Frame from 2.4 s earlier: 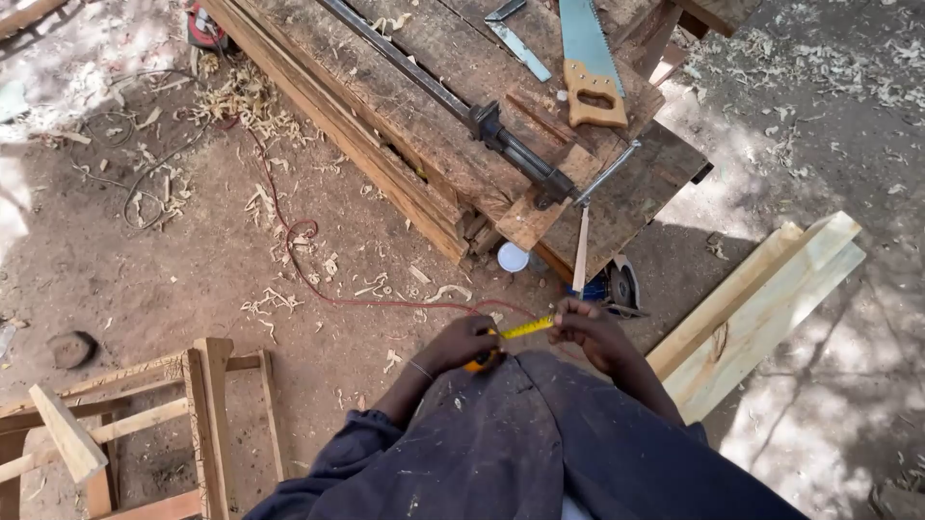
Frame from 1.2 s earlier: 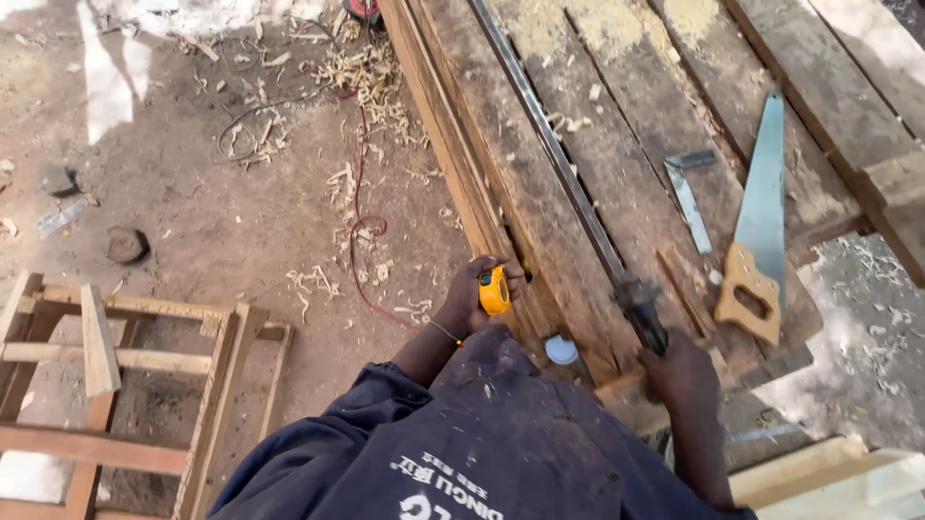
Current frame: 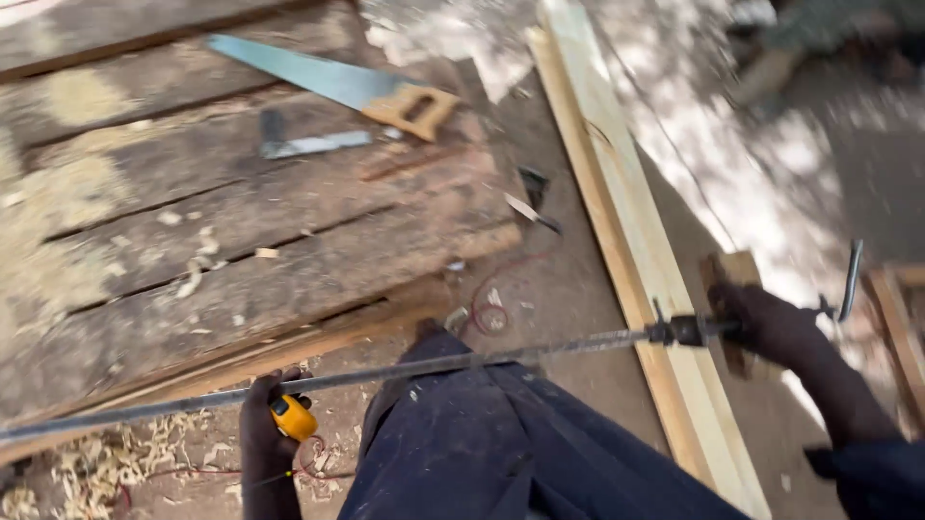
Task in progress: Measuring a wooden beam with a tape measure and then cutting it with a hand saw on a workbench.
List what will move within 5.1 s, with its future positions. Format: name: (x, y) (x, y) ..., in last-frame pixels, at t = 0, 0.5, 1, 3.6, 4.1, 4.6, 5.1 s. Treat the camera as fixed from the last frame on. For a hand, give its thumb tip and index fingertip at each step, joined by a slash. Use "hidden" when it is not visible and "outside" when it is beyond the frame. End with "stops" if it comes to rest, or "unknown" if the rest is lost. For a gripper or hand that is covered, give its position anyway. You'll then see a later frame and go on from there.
yellow tape measure: (293, 417) (445, 390) (583, 240) outside outside outside outside
long metal bar clamp with wood block: (390, 373) (558, 390) (651, 298) outside outside outside outside
left hand: (276, 376)/(288, 375) (445, 339)/(457, 345) (604, 211)/(605, 220) outside outside outside outside
right hand: (729, 332)/(714, 301) (871, 486)/(870, 464) outside unknown

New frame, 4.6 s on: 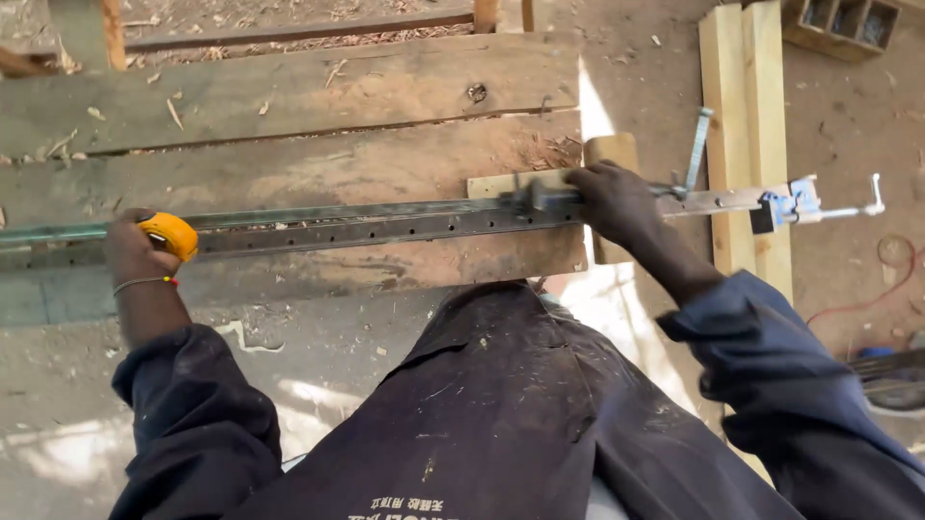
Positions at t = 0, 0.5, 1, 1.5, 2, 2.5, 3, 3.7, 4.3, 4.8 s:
yellow tape measure: (169, 235) (322, 226) (685, 329) (886, 392) outside outside outside outside outside outside
long metal bar clamp with wood block: (289, 218) (315, 199) (612, 201) stops
left hand: (149, 212)/(144, 216) (291, 183)/(282, 173) (725, 288)/(718, 271) (915, 410)/(866, 368) outside outside outside outside outside outside
right hand: (575, 203)/(565, 178) (505, 180)/(498, 167) (709, 334)/(692, 313) (891, 407)/(902, 399) outside outside outside outside outside outside

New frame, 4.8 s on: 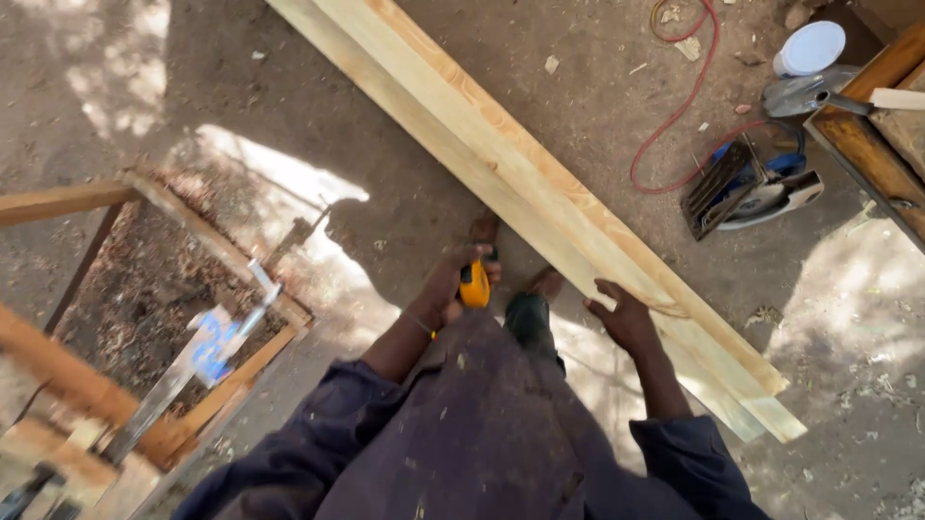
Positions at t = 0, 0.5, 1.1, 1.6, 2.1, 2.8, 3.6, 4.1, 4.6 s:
yellow tape measure: (474, 283) (504, 268) (503, 172) (510, 173) (511, 177) (515, 198) (532, 205) (536, 204) (552, 199)
long pale wooden beam with a knot: (528, 170) (528, 170) (554, 177) (553, 170) (557, 169) (559, 170) (565, 173) (568, 175) (573, 177)
left hand: (483, 248)/(489, 252) (511, 248)/(514, 251) (509, 134)/(462, 158) (510, 137)/(466, 153) (509, 135)/(467, 157) (520, 181)/(508, 185) (535, 187)/(516, 191) (541, 178)/(521, 193) (556, 179)/(544, 192)
right hand: (583, 299)/(597, 282) (563, 254)/(588, 224) (557, 234)/(580, 210) (557, 232)/(581, 211) (553, 239)/(584, 205) (570, 247)/(591, 217) (574, 248)/(594, 214) (580, 245)/(595, 212) (589, 244)/(606, 212)

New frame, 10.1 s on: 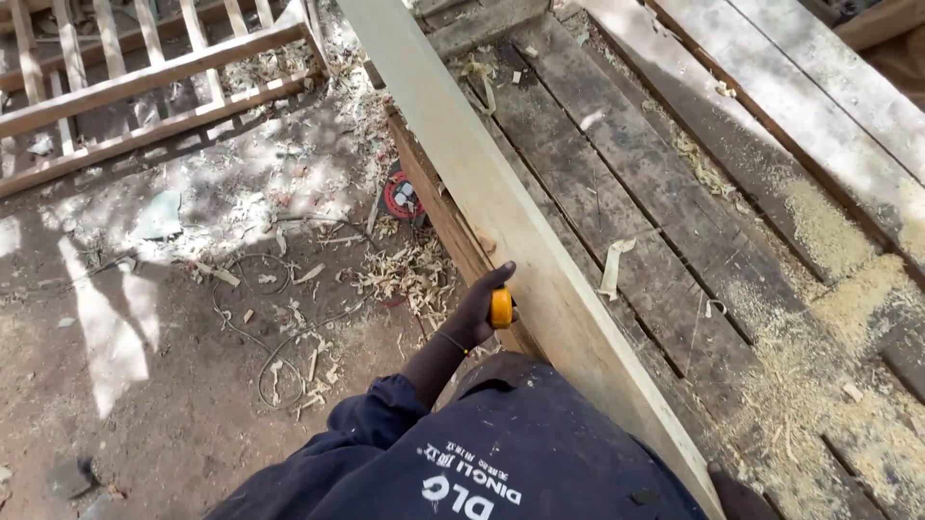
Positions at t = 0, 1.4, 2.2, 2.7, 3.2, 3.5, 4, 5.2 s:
yellow tape measure: (502, 308) (690, 412) outside outside outside outside outside outside
long pale wooden beam with a knot: (556, 296) outside stops
left hand: (512, 265)/(511, 275) (694, 371)/(695, 378) outside outside outside outside outside outside
right hand: (710, 450)/(708, 489) (782, 490)/(776, 492) unknown

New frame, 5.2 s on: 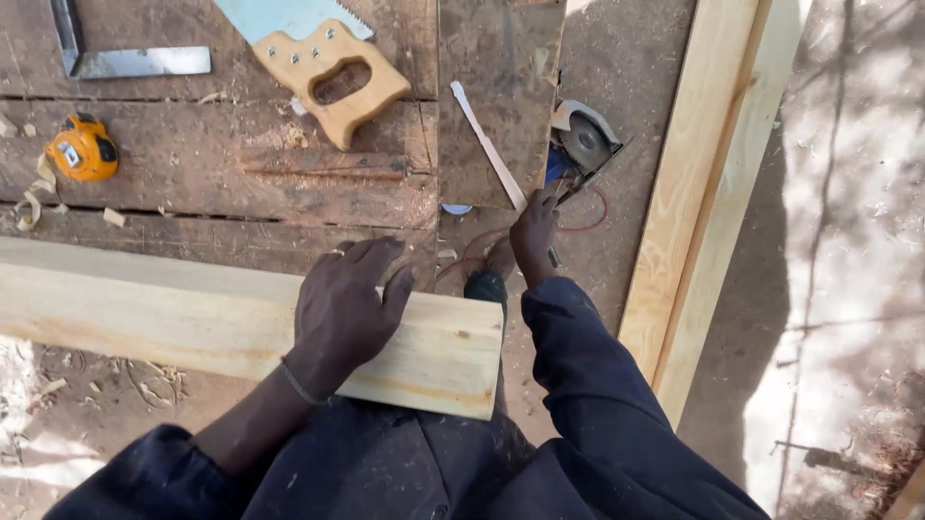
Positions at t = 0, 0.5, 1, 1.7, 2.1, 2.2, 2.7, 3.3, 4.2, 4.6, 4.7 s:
thin wooden stick with white tip: (487, 146) (606, 101) (498, 104) (510, 80) (538, 70) (530, 69) (580, 74) (485, 160) (561, 171) (477, 75) (453, 58)
wooden toolbox lid: (499, 101) (499, 110) (446, 105) (441, 105) (441, 105) (441, 105) (441, 105) (441, 105) (495, 128) (498, 121) (498, 121)
long metal socket wrench: hidden hidden (534, 195) (534, 195) (508, 141) (530, 180) (562, 150) stops
right hand: (522, 219)/(539, 199) (552, 189)/(569, 184) (439, 189)/(449, 174) (481, 170)/(489, 160) (515, 167)/(518, 160) (512, 166)/(513, 159) (538, 164)/(541, 157) (467, 262)/(465, 254) (523, 236)/(521, 231) (445, 181)/(439, 195) (442, 153)/(433, 173)

